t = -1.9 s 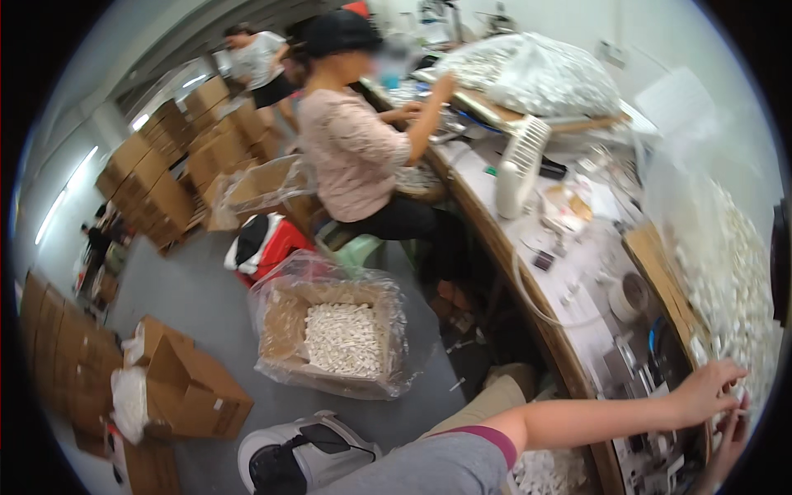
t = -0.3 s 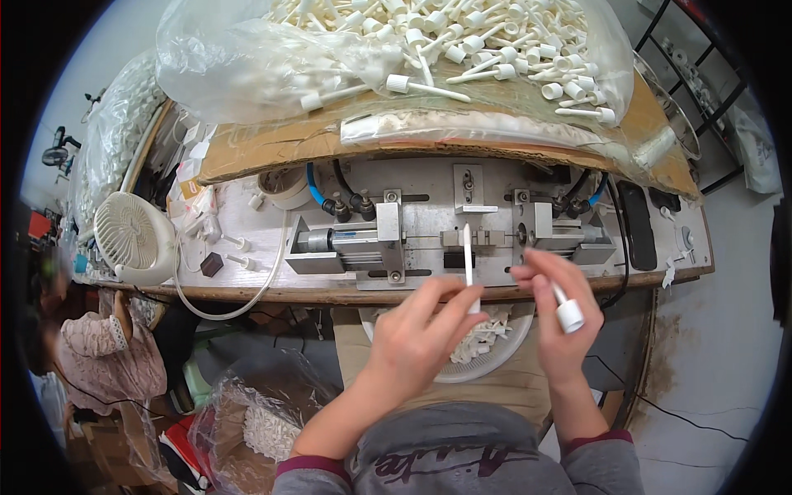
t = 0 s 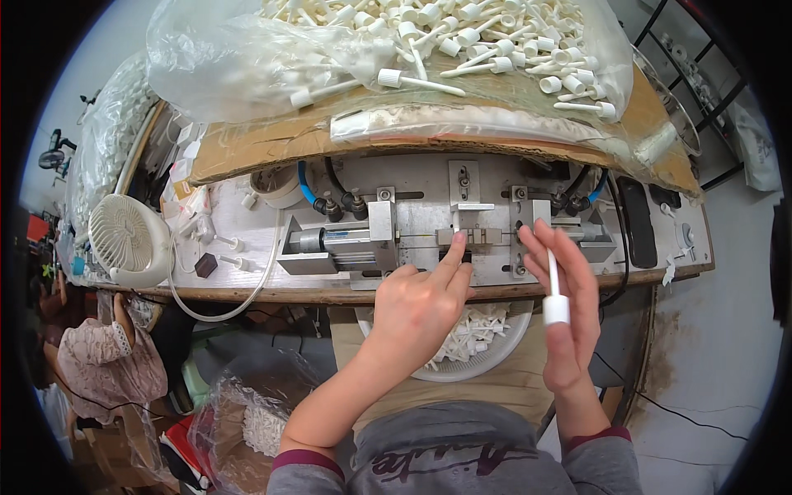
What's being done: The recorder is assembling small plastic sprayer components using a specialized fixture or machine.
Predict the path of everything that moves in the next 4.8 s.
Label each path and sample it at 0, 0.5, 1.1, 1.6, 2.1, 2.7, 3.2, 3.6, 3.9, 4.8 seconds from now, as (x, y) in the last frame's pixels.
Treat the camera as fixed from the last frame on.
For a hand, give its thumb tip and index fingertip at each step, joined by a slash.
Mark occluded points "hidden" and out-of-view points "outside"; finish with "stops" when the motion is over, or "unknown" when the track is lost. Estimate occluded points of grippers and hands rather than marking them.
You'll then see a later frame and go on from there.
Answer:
white plastic sprayer stem: (457, 225) (455, 270) hidden hidden hidden hidden hidden hidden hidden hidden
white plastic sprayer stem: (554, 291) (485, 258) (456, 225) hidden hidden hidden hidden hidden hidden hidden
white plastic sprayer stem: (415, 82) (415, 82) (423, 119) (454, 249) (456, 219) (454, 257) (457, 219) (457, 219) (440, 300) hidden
white plastic sprayer stem: (590, 109) (590, 109) (590, 109) (582, 106) (530, 111) hidden hidden hidden hidden hidden
white plastic sprayer stem: hidden hidden hidden hidden hidden hidden hidden (555, 37) (520, 194) (455, 223)
white plastic sprayer stem: hidden hidden hidden hidden hidden hidden hidden (442, 63) (442, 63) (465, 124)
left hand: (464, 292)/(461, 269) (430, 141)/(433, 116) (445, 147)/(428, 120) (453, 303)/(456, 277) (454, 294)/(456, 270) (457, 304)/(460, 276) (457, 291)/(461, 268) (462, 295)/(465, 268) (475, 159)/(463, 117) (464, 177)/(474, 126)
right hand: (550, 323)/(554, 232) (486, 305)/(492, 285) (468, 297)/(470, 276) (591, 110)/(590, 97) (547, 141)/(543, 120) (592, 81)/(568, 47) (539, 88)/(525, 59) (554, 52)/(542, 27) (525, 233)/(526, 186) (467, 292)/(466, 269)

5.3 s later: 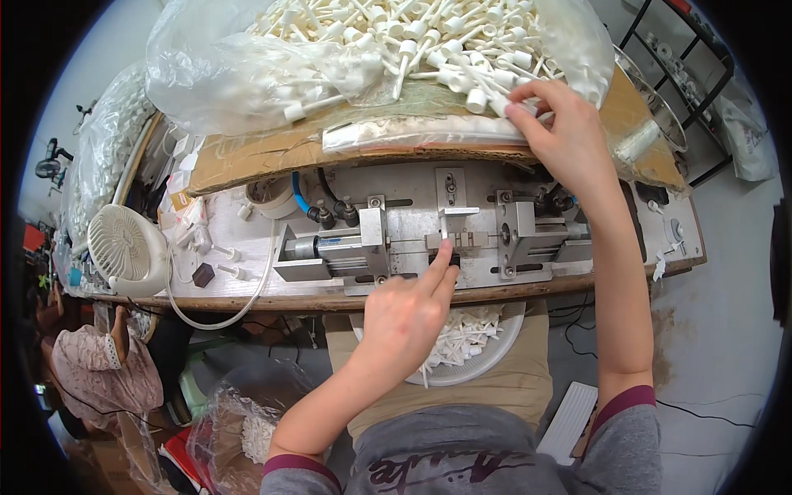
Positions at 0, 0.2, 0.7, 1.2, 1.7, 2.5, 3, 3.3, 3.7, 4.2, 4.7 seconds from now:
white plastic sprayer stem: (444, 229) (443, 228) (435, 290) hidden hidden hidden hidden hidden hidden hidden hidden
white plastic sprayer stem: (505, 104) (498, 114) (459, 263) (443, 230) hidden hidden hidden hidden hidden hidden hidden
white plastic sprayer stem: hidden (464, 107) (464, 107) (458, 189) (451, 258) hidden hidden hidden hidden hidden hidden
white plastic sprayer stem: hidden hidden hidden hidden (528, 94) (526, 111) (445, 236) (441, 226) (453, 263) hidden hidden
white plastic sprayer stem: hidden hidden hidden hidden hidden (456, 93) (470, 91) (480, 90) (437, 247) (446, 228) (430, 317)
white plastic sprayer stem: hidden hidden hidden hidden hidden hidden hidden hidden (448, 95) (456, 119) (454, 271)
left hand: (441, 298)/(447, 276) (444, 295)/(449, 273) (468, 126)/(448, 103) (487, 103)/(453, 87) (455, 297)/(455, 270) (463, 275)/(456, 249) (494, 107)/(469, 81) (496, 107)/(476, 80) (436, 297)/(438, 266) (450, 295)/(450, 273) (429, 122)/(433, 102)
right hand: (515, 109)/(517, 100) (498, 123)/(495, 105) (470, 306)/(471, 283) (458, 299)/(455, 279) (513, 100)/(523, 85) (523, 134)/(517, 96) (458, 304)/(454, 281) (459, 302)/(453, 282) (464, 109)/(483, 105) (441, 137)/(459, 117) (472, 308)/(466, 285)

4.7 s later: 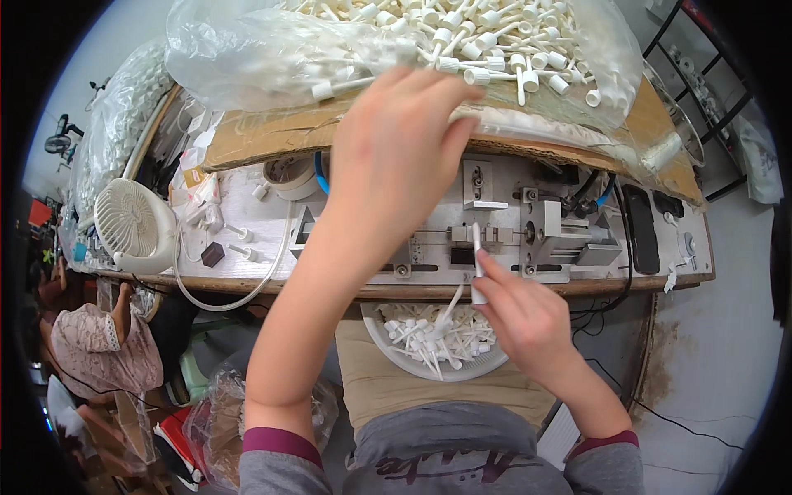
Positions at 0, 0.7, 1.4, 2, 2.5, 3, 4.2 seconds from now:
white plastic sprayer stem: (485, 75) (456, 135) (465, 222) (442, 316) hidden hidden hidden
white plastic sprayer stem: hidden (473, 88) (485, 114) (472, 257) (469, 219) hidden hidden
white plastic sprayer stem: hidden (479, 63) (479, 63) (495, 64) (503, 105) (468, 236) hidden
white plastic sprayer stem: hidden (518, 71) (518, 71) (518, 71) (518, 71) (517, 88) (468, 222)
left hand: (467, 112)/(472, 92) (470, 145)/(464, 118) (463, 291)/(469, 269) (502, 91)/(481, 60) (512, 127)/(493, 97) (460, 301)/(465, 279) (442, 63)/(431, 55)
right hand: (492, 305)/(488, 282) (508, 213)/(515, 192) (474, 132)/(488, 112) (482, 303)/(481, 283) (471, 291)/(474, 266) (505, 75)/(523, 73) (481, 292)/(477, 276)

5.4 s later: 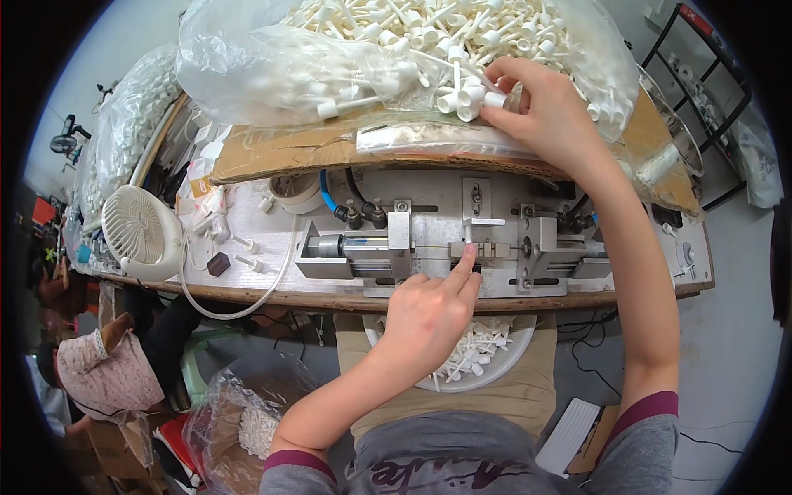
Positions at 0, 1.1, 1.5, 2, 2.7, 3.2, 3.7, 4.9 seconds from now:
white plastic sprayer stem: (493, 99) (500, 165) (465, 249) (470, 244) hidden hidden hidden hidden
white plastic sprayer stem: hidden (547, 200) (572, 180) (519, 271) (466, 238) (463, 285) hidden hidden
white plastic sprayer stem: hidden (545, 115) (545, 115) (545, 115) (553, 132) (541, 202) (466, 238) hidden
left hand: (464, 302)/(469, 281) (507, 210)/(508, 170) (464, 309)/(469, 288) (491, 319)/(493, 283) (463, 304)/(469, 279) (479, 178)/(469, 154) (487, 89)/(484, 83) (467, 305)/(470, 281)
right hand: (486, 108)/(493, 80) (534, 184)/(514, 150) (594, 163)/(573, 145) (521, 241)/(513, 255) (558, 139)/(545, 118) (532, 248)/(546, 214) (476, 304)/(473, 288) (461, 133)/(480, 118)

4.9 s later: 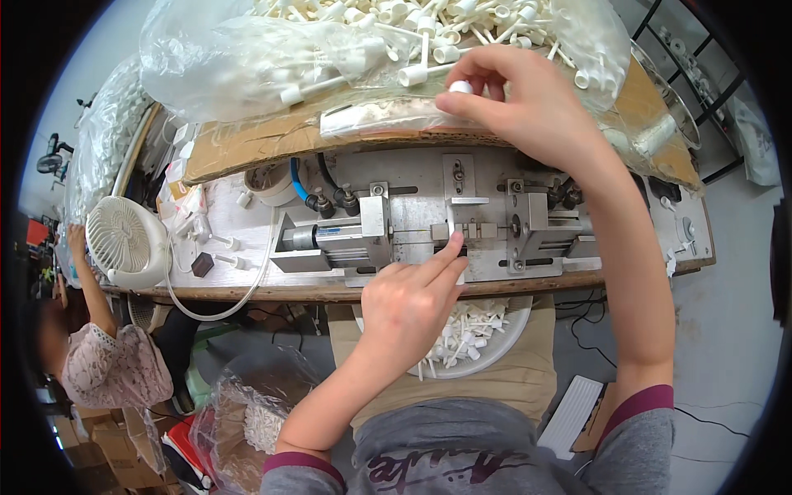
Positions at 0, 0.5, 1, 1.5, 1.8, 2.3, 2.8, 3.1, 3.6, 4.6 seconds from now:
white plastic sprayer stem: (450, 223) (451, 256) hidden hidden hidden hidden hidden hidden hidden hidden
white plastic sprayer stem: (460, 89) (487, 242) (451, 216) hidden hidden hidden hidden hidden hidden hidden
white plastic sprayer stem: (427, 72) (427, 72) (445, 71) (446, 242) (453, 222) (451, 215) hidden hidden hidden hidden
white plastic sprayer stem: hidden hidden hidden hidden hidden hidden (469, 244) (460, 263) (455, 228) hidden
white plastic sprayer stem: hidden hidden hidden hidden hidden hidden (486, 203) (506, 223) (553, 262) (457, 261)
white plastic sprayer stem: hidden hidden hidden hidden hidden hidden (495, 295) (505, 298) (567, 298) (569, 307)
left hand: (457, 290)/(458, 265) (456, 249)/(452, 209) (447, 89)/(437, 61) (444, 294)/(447, 265) (448, 291)/(454, 269) (452, 287)/(455, 265) (468, 299)/(454, 263) (454, 307)/(452, 281) (456, 295)/(462, 268) (463, 313)/(464, 280)
right hand: (437, 106)/(459, 88) (492, 282)/(493, 256) (464, 290)/(462, 270) (480, 45)/(439, 20) (474, 70)/(439, 50) (469, 12)/(481, 32) (460, 230)/(458, 241) (472, 259)/(474, 269) (512, 284)/(522, 276) (527, 281)/(525, 272)

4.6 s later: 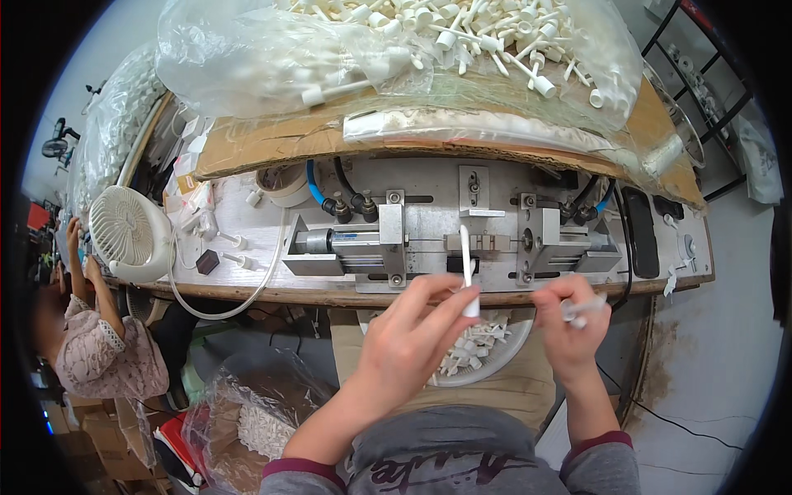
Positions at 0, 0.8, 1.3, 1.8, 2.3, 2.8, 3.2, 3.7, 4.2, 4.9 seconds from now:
white plastic sprayer stem: (584, 307) (505, 306) (464, 234) (466, 261) hidden hidden hidden hidden hidden hidden
white plastic sprayer stem: (575, 321) (539, 310) (559, 338) (488, 277) (465, 229) (457, 288) hidden hidden hidden hidden
white plastic sprayer stem: (532, 78) (532, 78) (532, 78) (532, 78) (524, 93) (489, 267) (464, 230) (471, 290) hidden hidden
white plastic sprayer stem: hidden hidden hidden hidden hidden hidden hidden (482, 153) (432, 293) (468, 268)
left hand: (472, 324)/(475, 291) (492, 349)/(503, 317) (461, 299)/(468, 273) (478, 328)/(490, 296) (460, 301)/(464, 278) (478, 107)/(467, 77) (500, 62)/(469, 43) (493, 222)/(489, 171) (434, 338)/(434, 306) (471, 313)/(474, 290)
right hand: (537, 295)/(534, 285) (518, 287)/(488, 288) (577, 282)/(546, 302) (526, 195)/(514, 189) (516, 107)/(523, 91) (495, 307)/(497, 287) (464, 298)/(467, 280) (561, 43)/(533, 3) (538, 52)/outside (507, 75)/(494, 25)

